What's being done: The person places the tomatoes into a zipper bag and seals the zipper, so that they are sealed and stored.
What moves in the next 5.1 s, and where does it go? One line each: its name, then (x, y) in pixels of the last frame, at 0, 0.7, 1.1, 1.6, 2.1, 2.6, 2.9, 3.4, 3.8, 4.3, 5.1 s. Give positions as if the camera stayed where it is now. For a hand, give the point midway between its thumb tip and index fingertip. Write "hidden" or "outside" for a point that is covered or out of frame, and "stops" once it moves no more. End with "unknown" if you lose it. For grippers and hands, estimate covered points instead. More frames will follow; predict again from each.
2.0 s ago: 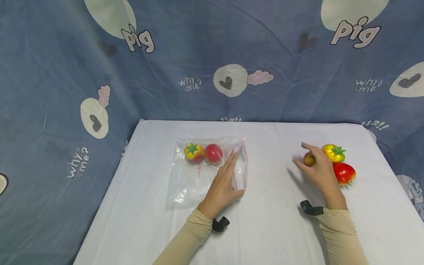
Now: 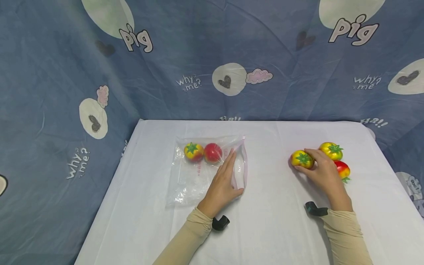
yellow-red tomato: (302, 160) (290, 162) (285, 163) (280, 164) (272, 165) (260, 162) (254, 161) (244, 158) (237, 158) (236, 159) (228, 157)
red tomato: (341, 171) (347, 181) stops
right hand: (292, 159) (282, 161) (278, 162) (273, 163) (265, 163) (253, 162) (246, 160) (235, 158) (229, 159) stops

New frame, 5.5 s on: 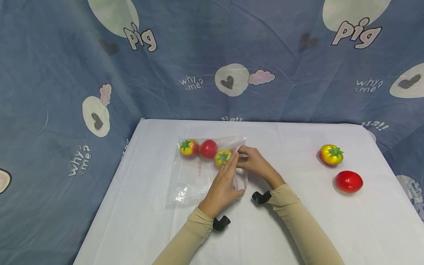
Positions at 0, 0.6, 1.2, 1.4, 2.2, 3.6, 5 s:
yellow-red tomato: (224, 159) (219, 164) (211, 170) (208, 172) (204, 173) stops

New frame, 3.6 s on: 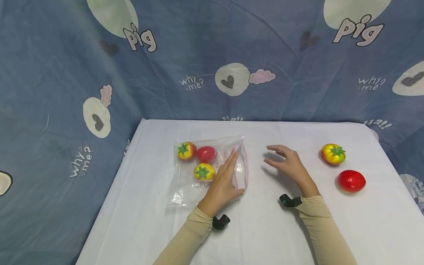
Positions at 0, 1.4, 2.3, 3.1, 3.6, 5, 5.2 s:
yellow-red tomato: (333, 155) (333, 155) (325, 152) (306, 152) (286, 156) (254, 161) (249, 160)
right hand: (260, 154) (311, 143) (319, 149) (300, 148) (280, 153) (248, 160) (243, 159)

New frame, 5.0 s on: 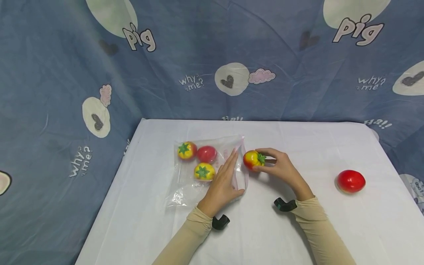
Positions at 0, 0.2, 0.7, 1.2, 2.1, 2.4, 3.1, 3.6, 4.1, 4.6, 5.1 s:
yellow-red tomato: (205, 172) (205, 172) (205, 172) (205, 172) (205, 172) (199, 174) (193, 178) stops
yellow-red tomato: (254, 160) (248, 160) (241, 160) (237, 161) (223, 162) (218, 165) (213, 171) (211, 172) stops
right hand: (248, 159) (243, 159) (233, 159) (234, 160) (225, 157) (221, 160) (214, 161) unknown

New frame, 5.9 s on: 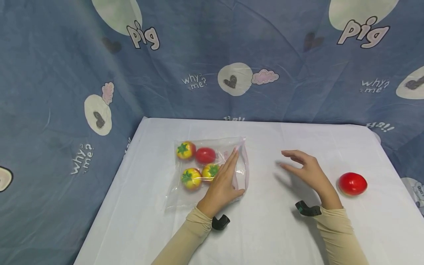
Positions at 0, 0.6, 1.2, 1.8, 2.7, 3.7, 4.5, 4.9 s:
red tomato: (353, 184) (353, 184) (353, 184) (353, 184) (323, 178) (274, 171) (254, 164) (246, 162)
right hand: (274, 159) (302, 160) (328, 164) (345, 178) (317, 175) (269, 170) (249, 163) (240, 161)

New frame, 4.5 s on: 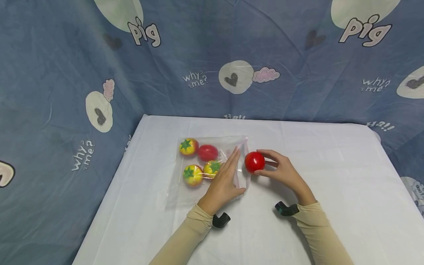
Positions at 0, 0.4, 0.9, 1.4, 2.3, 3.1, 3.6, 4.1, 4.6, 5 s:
yellow-red tomato: (193, 175) (193, 175) (193, 175) (193, 175) (187, 178) (184, 184) stops
yellow-red tomato: (213, 170) (213, 170) (213, 170) (213, 170) (210, 171) (206, 175) stops
red tomato: (254, 162) (246, 160) (242, 161) (240, 163) (226, 157) (221, 157) stops
yellow-red tomato: (189, 146) (189, 146) (189, 146) (189, 146) (189, 146) (181, 151) stops
left hand: (236, 169) (236, 169) (236, 168) (236, 169) (237, 170) (236, 169) (238, 168) (237, 165) (230, 160) (226, 149)
right hand: (249, 162) (240, 159) (235, 162) (238, 162) (226, 156) (222, 154) (226, 156) (232, 158) (241, 173) (240, 198)

